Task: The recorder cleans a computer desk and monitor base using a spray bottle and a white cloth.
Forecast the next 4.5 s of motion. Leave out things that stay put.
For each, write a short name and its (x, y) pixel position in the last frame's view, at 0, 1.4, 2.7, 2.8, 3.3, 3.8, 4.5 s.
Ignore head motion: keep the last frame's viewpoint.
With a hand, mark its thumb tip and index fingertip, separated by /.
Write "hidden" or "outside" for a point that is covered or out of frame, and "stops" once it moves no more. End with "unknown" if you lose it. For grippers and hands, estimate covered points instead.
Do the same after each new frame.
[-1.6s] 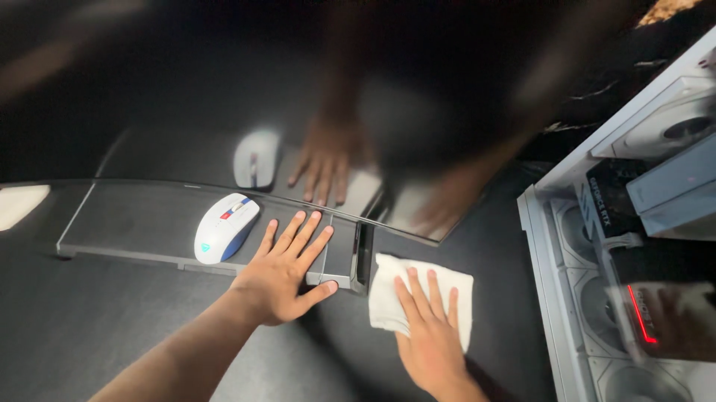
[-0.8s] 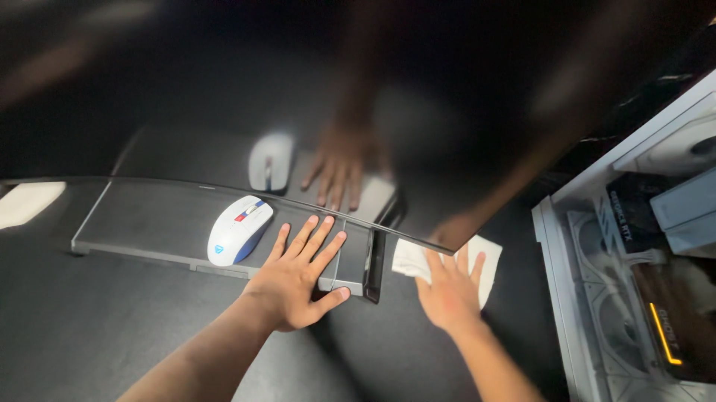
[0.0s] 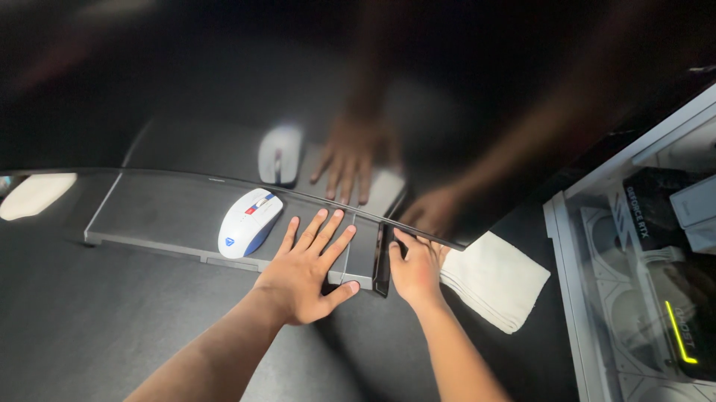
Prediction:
right hand: (391, 245)/(396, 229) (424, 270)/(431, 253) (443, 283)/(457, 257) (462, 266)/(460, 254) (479, 199)/(447, 196) (476, 191)/(450, 194) (508, 282)/(476, 273)

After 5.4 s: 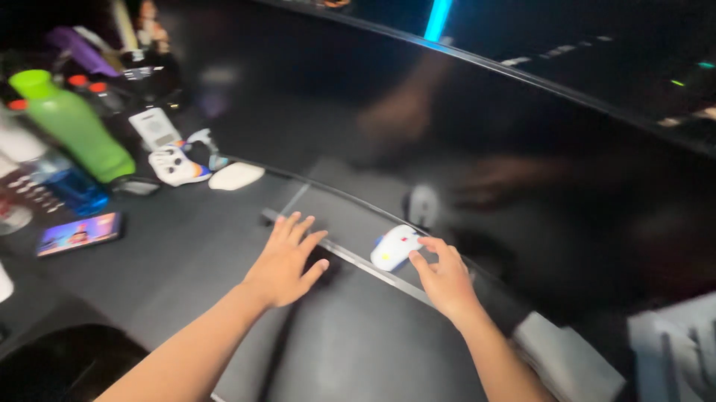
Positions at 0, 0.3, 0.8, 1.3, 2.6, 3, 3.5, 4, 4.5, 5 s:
white folded cloth: (565, 360) (565, 360) (565, 360) (565, 360) (565, 360) (565, 360) (565, 360) (559, 349) outside outside
white and blue gaming mouse: (396, 247) (406, 251) (285, 235) (224, 238) (241, 199) (246, 203) stops
left hand: (324, 266)/(322, 233) (248, 261)/(245, 232) (159, 278)/(150, 251) (152, 267)/(142, 245) (152, 264)/(143, 242) (154, 264)/(145, 241) (236, 256)/(229, 233) (429, 304)/(429, 284) (452, 320)/(459, 297) (472, 338)/(491, 296)
right hand: (415, 257)/(420, 245) (386, 247)/(415, 230) (277, 243)/(277, 218) (213, 252)/(199, 228) (220, 208)/(213, 180) (217, 227)/(215, 194) (423, 315)/(434, 296) (543, 369)/(562, 350) outside/(507, 398) outside/(528, 388)

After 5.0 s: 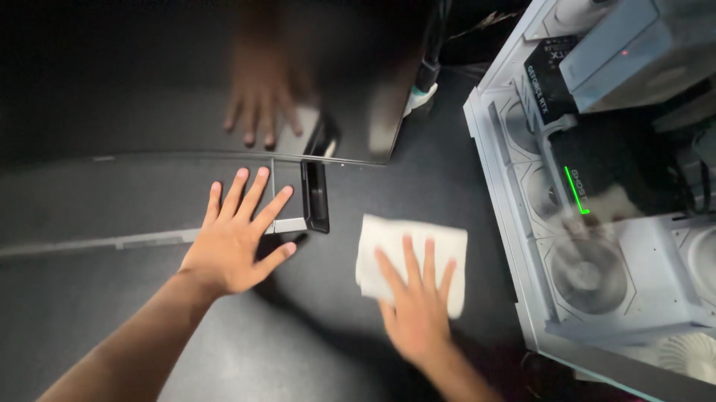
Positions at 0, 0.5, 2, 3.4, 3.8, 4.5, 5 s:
white folded cloth: (412, 264) (400, 242) (429, 244) (411, 205) (419, 195) (425, 226) (416, 250)
left hand: (292, 247)/(287, 187) (301, 243)/(295, 177) (311, 244)/(308, 175) (304, 253)/(304, 186) (309, 249)/(308, 183) (306, 247)/(307, 179) (319, 252)/(320, 178)
right hand: (382, 303)/(377, 251) (368, 290)/(358, 239) (432, 272)/(429, 256) (376, 230)/(375, 188) (384, 215)/(384, 179) (392, 253)/(397, 215) (392, 274)/(387, 235)

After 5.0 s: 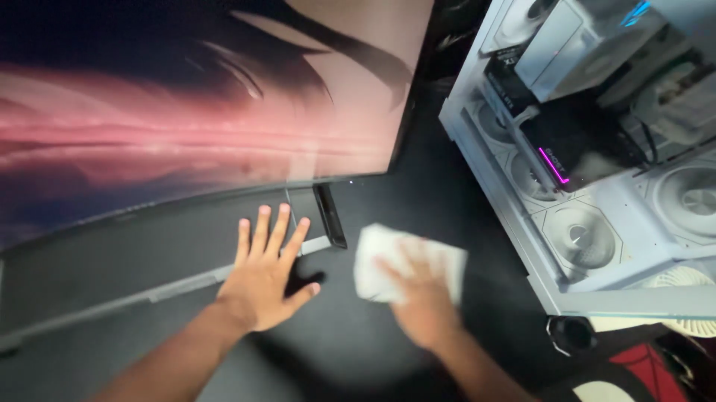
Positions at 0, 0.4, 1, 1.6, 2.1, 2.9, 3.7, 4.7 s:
white folded cloth: (409, 268) (431, 283) (457, 306) (414, 314) (416, 305) (399, 304) (351, 309) outside
left hand: (316, 287)/(304, 215) (302, 278)/(335, 231) (306, 274)/(347, 232) (320, 277)/(361, 235) (318, 272)/(360, 233) (311, 267)/(342, 222) (83, 388)/(102, 339) outside
right hand: (394, 296)/(382, 257) (395, 307)/(397, 264) (413, 309)/(438, 276) (395, 332)/(402, 277) (389, 331)/(394, 282) (364, 322)/(373, 272) (322, 316)/(337, 277) outside

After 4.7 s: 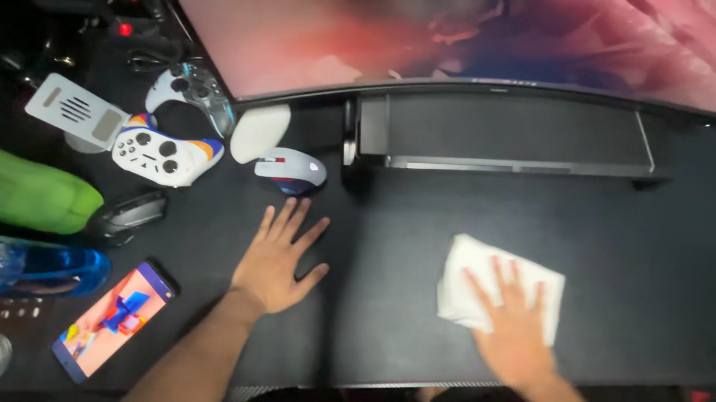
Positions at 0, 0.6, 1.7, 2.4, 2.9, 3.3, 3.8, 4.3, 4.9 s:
white folded cloth: (501, 293) (484, 303) (464, 272) (451, 255) (500, 254) (442, 308) (416, 282) (444, 252) (405, 266)
right hand: (473, 328)/(465, 269) (449, 335)/(448, 280) (425, 280)/(441, 242) (412, 268)/(431, 223) (458, 262)/(474, 217) (409, 344)/(401, 278) (392, 312)/(388, 254) (409, 278)/(414, 225) (384, 299)/(378, 238)

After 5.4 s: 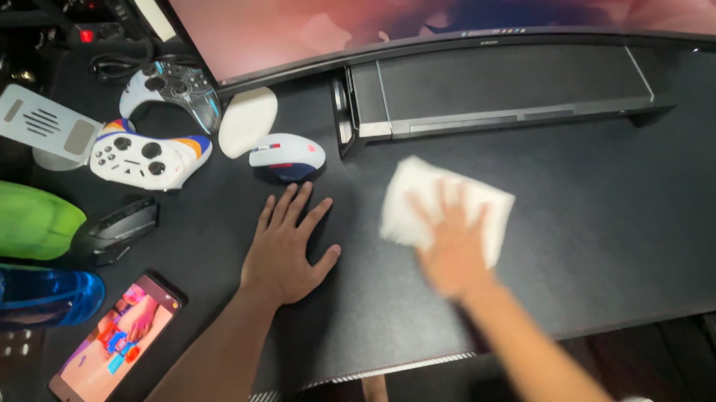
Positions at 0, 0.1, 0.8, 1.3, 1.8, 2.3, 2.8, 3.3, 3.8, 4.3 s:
white folded cloth: (446, 212) (410, 266) (437, 280) (489, 255) (463, 225) (484, 222) (431, 239) (403, 285) (419, 218) (309, 149)
left hand: (335, 249)/(326, 199) (335, 250)/(326, 198) (335, 250)/(328, 198) (333, 252)/(327, 200) (330, 253)/(316, 200) (327, 253)/(316, 203) (321, 250)/(309, 202) (320, 248)/(308, 201) (271, 221)/(268, 201) outside
right hand: (415, 250)/(410, 194) (397, 317)/(366, 250) (425, 324)/(396, 259) (470, 289)/(460, 227) (432, 254)/(429, 203) (457, 249)/(450, 205) (421, 284)/(399, 229) (400, 331)/(361, 277) (431, 202)/(422, 203) (337, 91)/(327, 99)

